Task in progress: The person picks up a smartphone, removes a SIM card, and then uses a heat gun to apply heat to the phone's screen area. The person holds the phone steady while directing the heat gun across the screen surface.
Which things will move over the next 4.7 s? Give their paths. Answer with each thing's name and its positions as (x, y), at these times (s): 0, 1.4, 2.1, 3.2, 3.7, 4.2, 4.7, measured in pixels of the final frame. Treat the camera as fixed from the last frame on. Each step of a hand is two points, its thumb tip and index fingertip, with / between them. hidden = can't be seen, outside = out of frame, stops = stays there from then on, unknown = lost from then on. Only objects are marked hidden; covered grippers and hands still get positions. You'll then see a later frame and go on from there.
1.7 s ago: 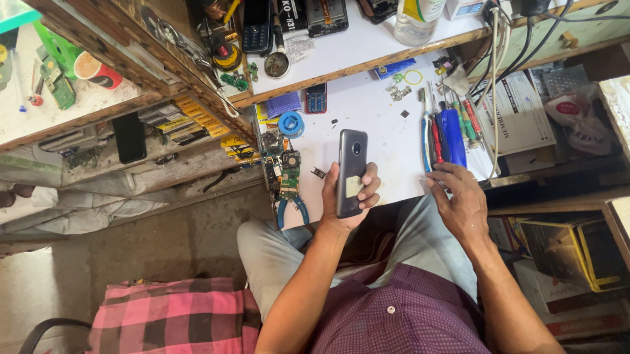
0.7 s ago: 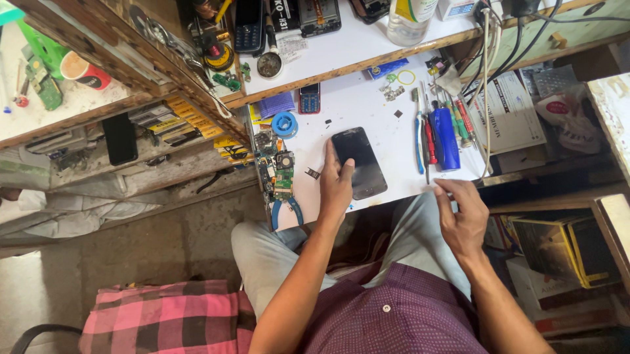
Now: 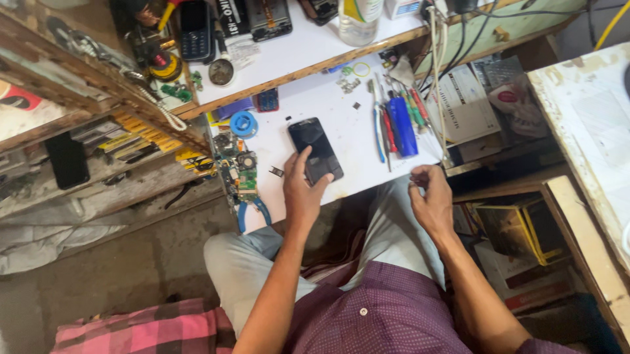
dark grey smartphone: (315, 151) (309, 132) stops
left hand: (330, 177)/(308, 147) (309, 156)/(293, 134) (302, 157)/(290, 140) (303, 146)/(296, 131) (303, 146)/(297, 131) (303, 146)/(298, 132) (299, 142)/(298, 129)
right hand: (413, 183)/(418, 172) (437, 77)/(458, 64) (493, 73)/(504, 70) outside outside outside outside

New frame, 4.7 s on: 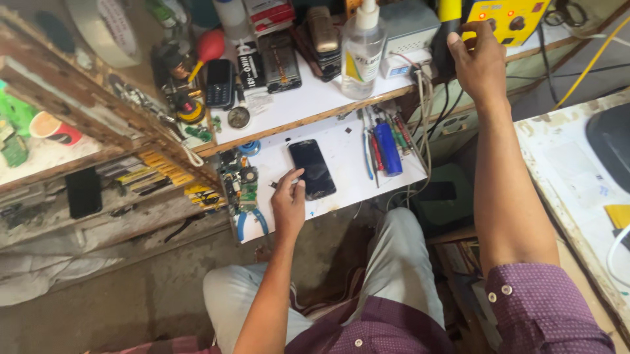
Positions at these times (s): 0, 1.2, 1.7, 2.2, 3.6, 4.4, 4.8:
black and yellow heat gun: (449, 22) (464, 150) (426, 184) (440, 195) (471, 217) (442, 192) (433, 185)
left hand: (302, 179)/(301, 168) (334, 186)/(331, 176) (441, 203)/(429, 197) (453, 217)/(452, 217) (316, 236)/(324, 237) (289, 203)/(303, 176) (283, 203)/(305, 177)
right hand: (446, 29)/(463, 17) (472, 192)/(464, 173) (443, 234)/(457, 225) (430, 234)/(459, 181) (479, 225)/(485, 204) (430, 200)/(431, 179) (418, 192)/(420, 172)

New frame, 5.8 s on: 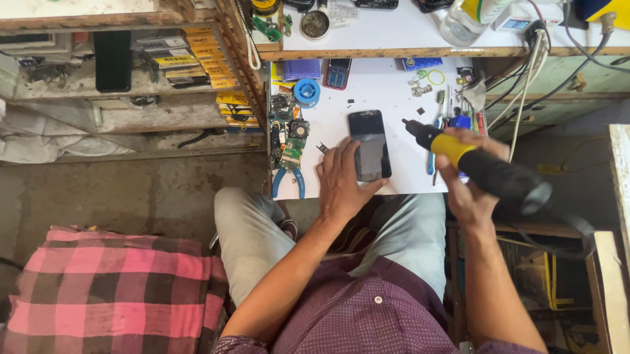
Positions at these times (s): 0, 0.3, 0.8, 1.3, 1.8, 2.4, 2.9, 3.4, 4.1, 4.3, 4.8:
black and yellow heat gun: (471, 160) (477, 97) (467, 81) (457, 75) (453, 72) (448, 69) (445, 67) (438, 67) (426, 68) stops
left hand: (384, 184)/(354, 143) (384, 179)/(355, 140) (378, 182)/(350, 139) (371, 183)/(352, 148) (369, 182)/(353, 149) (369, 182)/(353, 151) (369, 182)/(355, 151) (364, 176)/(353, 154) (350, 167)/(346, 164) (344, 165)/(344, 166) (344, 165)/(345, 168)
right hand: (437, 158)/(468, 143) (454, 102)/(473, 83) (440, 89)/(448, 79) (427, 84)/(435, 79) (423, 81)/(437, 76) (420, 80)/(435, 75) (416, 75)/(432, 71) (410, 75)/(429, 70) (398, 79)/(413, 72) (393, 81)/(404, 76) (394, 79)/(406, 71)

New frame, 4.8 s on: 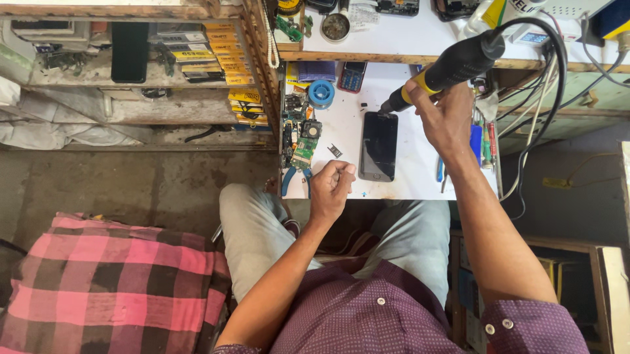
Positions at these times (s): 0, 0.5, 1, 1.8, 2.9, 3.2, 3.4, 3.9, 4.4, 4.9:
black and yellow heat gun: (438, 75) (431, 73) (426, 75) (425, 84) (421, 104) (421, 107) (422, 113) (426, 116) (423, 127) (422, 131)
left hand: (353, 168)/(352, 171) (347, 167)/(351, 170) (328, 162)/(345, 167) (322, 160)/(344, 165) (312, 158)/(317, 157) stops
right hand: (409, 85)/(420, 78) (402, 84)/(413, 76) (398, 86)/(410, 77) (397, 94)/(406, 87) (393, 113)/(399, 107) (393, 118)/(400, 113) (394, 122)/(399, 118) (399, 126)/(404, 120) (395, 137)/(398, 134) (394, 140)/(398, 137)

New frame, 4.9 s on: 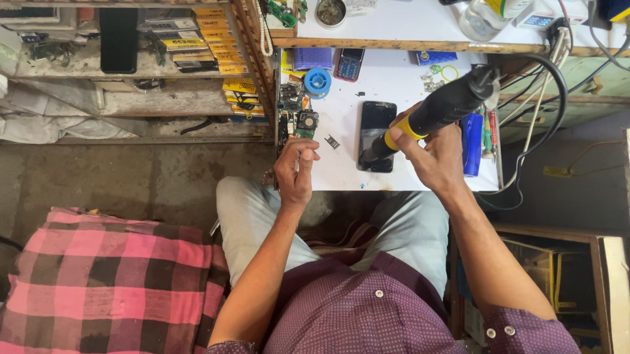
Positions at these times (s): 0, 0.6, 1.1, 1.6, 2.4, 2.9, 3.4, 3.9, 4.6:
black and yellow heat gun: (421, 120) (424, 126) (423, 118) (426, 84) (437, 112) (431, 95) (437, 63) (433, 95) (432, 63)
right hand: (393, 130)/(397, 127) (396, 138)/(399, 134) (394, 129)/(400, 125) (398, 91)/(406, 82) (407, 124)/(412, 116) (401, 107)/(409, 101) (405, 71)/(415, 61) (404, 109)/(414, 100) (402, 74)/(416, 64)

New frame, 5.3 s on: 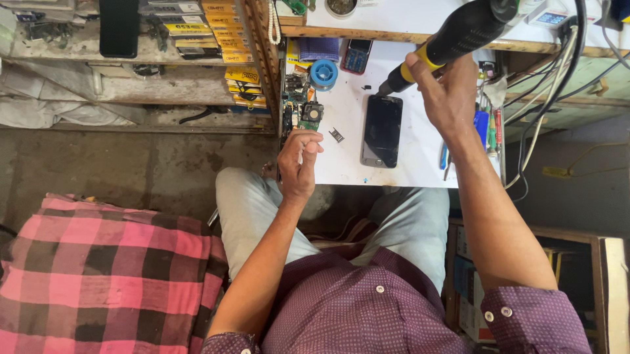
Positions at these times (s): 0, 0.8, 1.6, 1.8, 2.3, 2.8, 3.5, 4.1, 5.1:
black and yellow heat gun: (440, 50) (436, 55) (430, 75) (428, 82) (429, 97) (434, 113) (442, 127) (461, 135) (470, 137)
right hand: (409, 57)/(425, 50) (406, 63)/(422, 54) (401, 85)/(414, 77) (400, 93)/(413, 85) (401, 110)/(411, 101) (405, 125)/(411, 120) (412, 136)/(418, 129) (431, 142)/(441, 131) (443, 141)/(450, 135)

